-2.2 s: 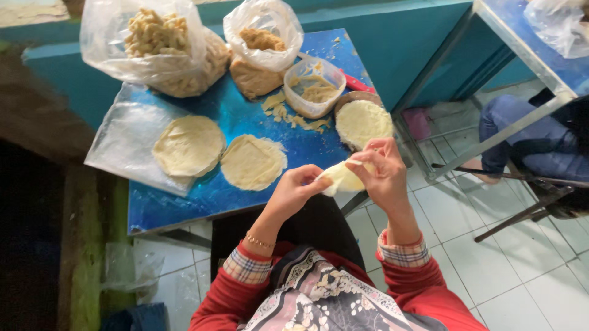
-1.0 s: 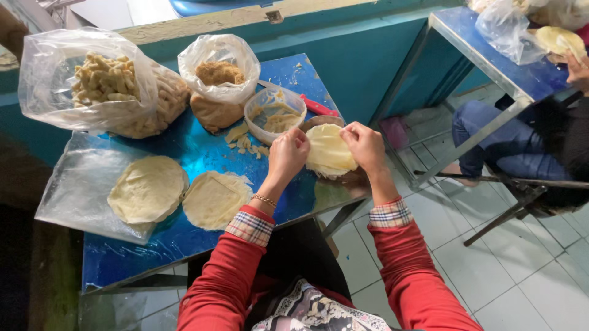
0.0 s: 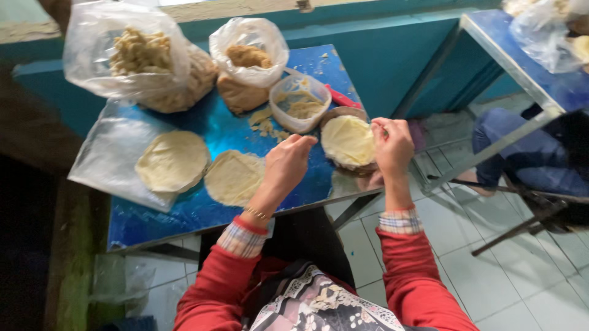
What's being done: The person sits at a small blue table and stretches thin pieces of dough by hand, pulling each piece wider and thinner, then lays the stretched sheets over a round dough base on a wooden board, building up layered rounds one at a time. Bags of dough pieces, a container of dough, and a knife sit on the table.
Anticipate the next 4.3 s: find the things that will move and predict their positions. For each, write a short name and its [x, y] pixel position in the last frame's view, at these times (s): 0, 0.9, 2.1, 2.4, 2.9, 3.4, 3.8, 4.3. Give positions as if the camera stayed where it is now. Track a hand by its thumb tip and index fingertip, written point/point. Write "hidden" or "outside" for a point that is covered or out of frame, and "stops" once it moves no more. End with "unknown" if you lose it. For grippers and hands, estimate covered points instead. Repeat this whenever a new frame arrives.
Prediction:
thin round dough sheet: [235, 177] [244, 164] [258, 174] [263, 186] [261, 193] [271, 199] stops
left hand: [308, 147]/[313, 142] [250, 200]/[240, 185] [251, 186]/[258, 169] [266, 192]/[275, 184] [273, 199]/[274, 193] [275, 204]/[274, 199] [280, 205]/[275, 197] [273, 198]/[269, 197]
right hand: [372, 125]/[373, 123] [261, 172]/[263, 169] [272, 200]/[272, 181] [279, 192]/[282, 184] [282, 199]/[283, 193] [290, 194]/[288, 193] [286, 194]/[282, 194] [283, 197]/[283, 193]

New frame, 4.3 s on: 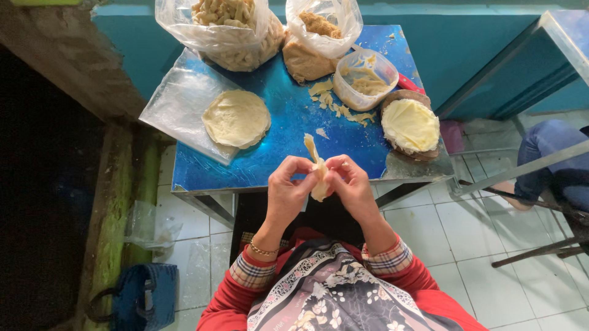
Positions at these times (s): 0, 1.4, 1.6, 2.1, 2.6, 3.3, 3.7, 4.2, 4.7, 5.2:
thin round dough sheet: hidden hidden hidden hidden hidden hidden hidden [346, 174] [421, 150] [401, 128]
thin round dough sheet: [318, 171] [290, 148] [279, 150] [323, 175] [322, 154] [325, 160] [322, 170] [314, 172] [259, 166] [276, 165]
left hand: [317, 172]/[313, 171] [269, 144]/[271, 140] [261, 140]/[263, 131] [313, 173]/[316, 162] [304, 158]/[305, 155] [310, 171]/[312, 150] [319, 157]/[318, 157] [301, 153]/[303, 156] [257, 151]/[261, 154] [274, 149]/[277, 153]
right hand: [326, 173]/[326, 169] [357, 126]/[356, 125] [347, 120]/[351, 116] [333, 147]/[331, 148] [332, 138]/[339, 124] [330, 162]/[326, 159] [337, 155]/[327, 149] [356, 154]/[352, 156] [433, 125]/[427, 127] [389, 146]/[384, 133]

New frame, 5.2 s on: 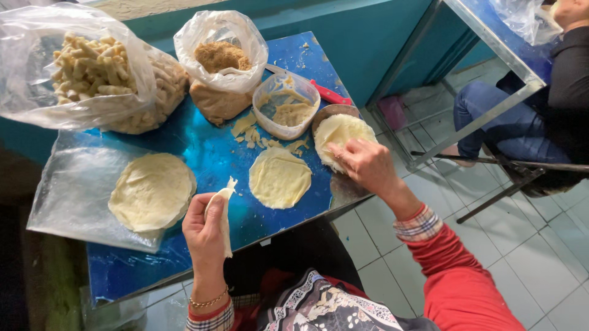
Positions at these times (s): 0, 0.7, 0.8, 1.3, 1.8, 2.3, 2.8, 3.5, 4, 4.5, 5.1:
thin round dough sheet: [341, 138] [344, 143] [344, 143] [351, 147] [356, 141] [345, 151] [346, 143] [346, 143] hidden hidden hidden
thin round dough sheet: [225, 214] [256, 206] [255, 206] [252, 208] [254, 213] [256, 211] [306, 195] [357, 95] [345, 141] stops
left hand: [218, 198]/[223, 200] [249, 188]/[252, 189] [249, 188]/[253, 189] [249, 191]/[253, 193] [253, 199]/[256, 201] [256, 199]/[259, 200] [284, 176]/[301, 172] [296, 182]/[298, 176] [285, 195]/[288, 190] [263, 196]/[257, 184] [270, 190]/[267, 187]
right hand: [336, 157]/[327, 146] [345, 169]/[343, 164] [347, 165]/[347, 161] [370, 121]/[368, 120] [373, 116]/[372, 114] [357, 130]/[356, 122] [326, 177]/[318, 176] [369, 110]/[367, 107] [342, 166]/[340, 156] [313, 192]/[314, 179] [288, 195]/[282, 187]

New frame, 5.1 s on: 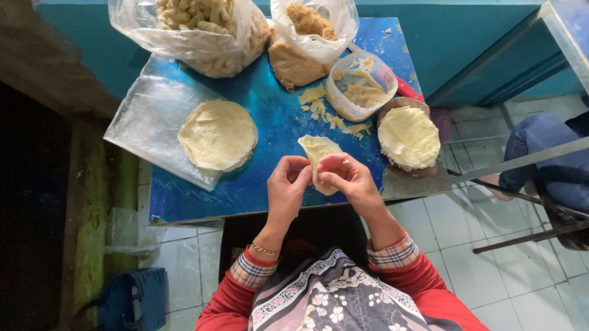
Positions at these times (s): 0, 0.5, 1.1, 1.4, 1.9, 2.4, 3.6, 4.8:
thin round dough sheet: [321, 160] [317, 161] [324, 170] [323, 168] [321, 161] [298, 165] [305, 186] [339, 206]
thin translucent dough sheet: hidden hidden hidden hidden hidden [342, 161] [324, 160] [324, 160]
left hand: [310, 166]/[308, 163] [310, 173]/[311, 169] [315, 178]/[317, 174] [304, 170]/[308, 165] [319, 179]/[319, 172] [259, 165]/[263, 165] [301, 159]/[306, 164] [343, 198]/[344, 188]
right hand: [326, 175]/[322, 167] [319, 177]/[322, 170] [329, 179]/[326, 175] [337, 175]/[334, 172] [326, 178]/[326, 163] [364, 152]/[362, 147] [323, 174]/[317, 164] [352, 184]/[340, 170]

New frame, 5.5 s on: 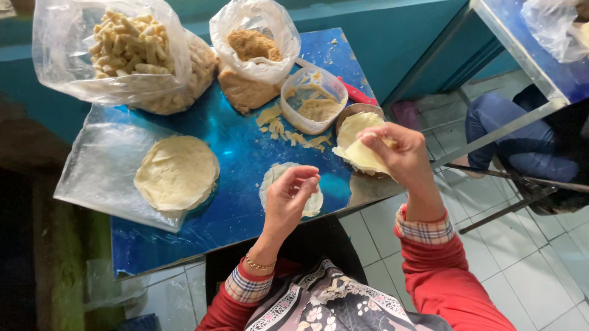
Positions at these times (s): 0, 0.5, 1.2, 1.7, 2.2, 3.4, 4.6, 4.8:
thin round dough sheet: [364, 151] [365, 143] [362, 137] [371, 139] [371, 139] hidden hidden hidden
thin translucent dough sheet: [287, 188] [287, 188] [287, 188] [292, 192] [321, 213] [367, 142] [375, 138] [375, 138]
left hand: [315, 180]/[316, 171] [303, 220]/[301, 210] [349, 163]/[350, 146] [294, 222]/[292, 201] [317, 197]/[315, 195] [344, 156]/[351, 146] [197, 189]/[196, 176] [175, 204]/[174, 198]
right hand: [366, 138]/[365, 138] [374, 120]/[377, 117] [371, 143]/[371, 132] [325, 213]/[323, 196] [331, 186]/[328, 181] [375, 120]/[378, 118] [286, 164]/[281, 158] [226, 192]/[222, 184]

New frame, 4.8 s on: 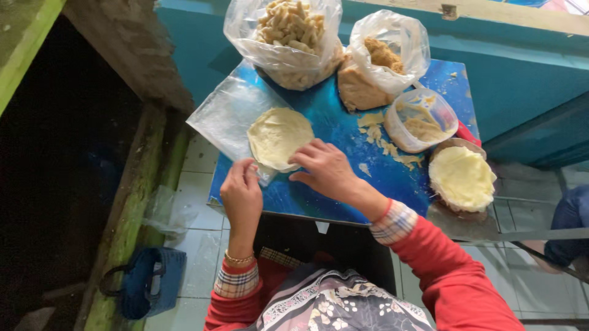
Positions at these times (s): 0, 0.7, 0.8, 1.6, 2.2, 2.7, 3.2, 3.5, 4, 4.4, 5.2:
stack of round dough sheets: [280, 138] [279, 140] [282, 146] [301, 144] [305, 163] stops
thin round dough sheet: hidden [281, 131] [280, 136] [332, 104] [462, 169] [451, 174] [450, 173] [463, 177] stops
thin round dough sheet: hidden hidden hidden hidden hidden hidden hidden hidden [304, 164] [304, 152] [394, 163]
left hand: [253, 165]/[254, 160] [300, 151]/[259, 139] [288, 155]/[255, 135] [289, 166]/[267, 137] [283, 174]/[279, 157] [274, 177]/[271, 162] [272, 178]/[270, 164] [266, 185]/[264, 177] [294, 187]/[278, 168] [298, 181]/[294, 167] [385, 172]/[377, 136]
right hand: [298, 173]/[298, 164] [298, 142]/[299, 140] [287, 143]/[288, 140] [337, 82]/[346, 80] [463, 150]/[463, 148] [454, 173]/[469, 164] [436, 184]/[442, 162] [429, 164]/[436, 151] [309, 170]/[309, 167] [319, 141]/[317, 142] [406, 139]/[398, 141]

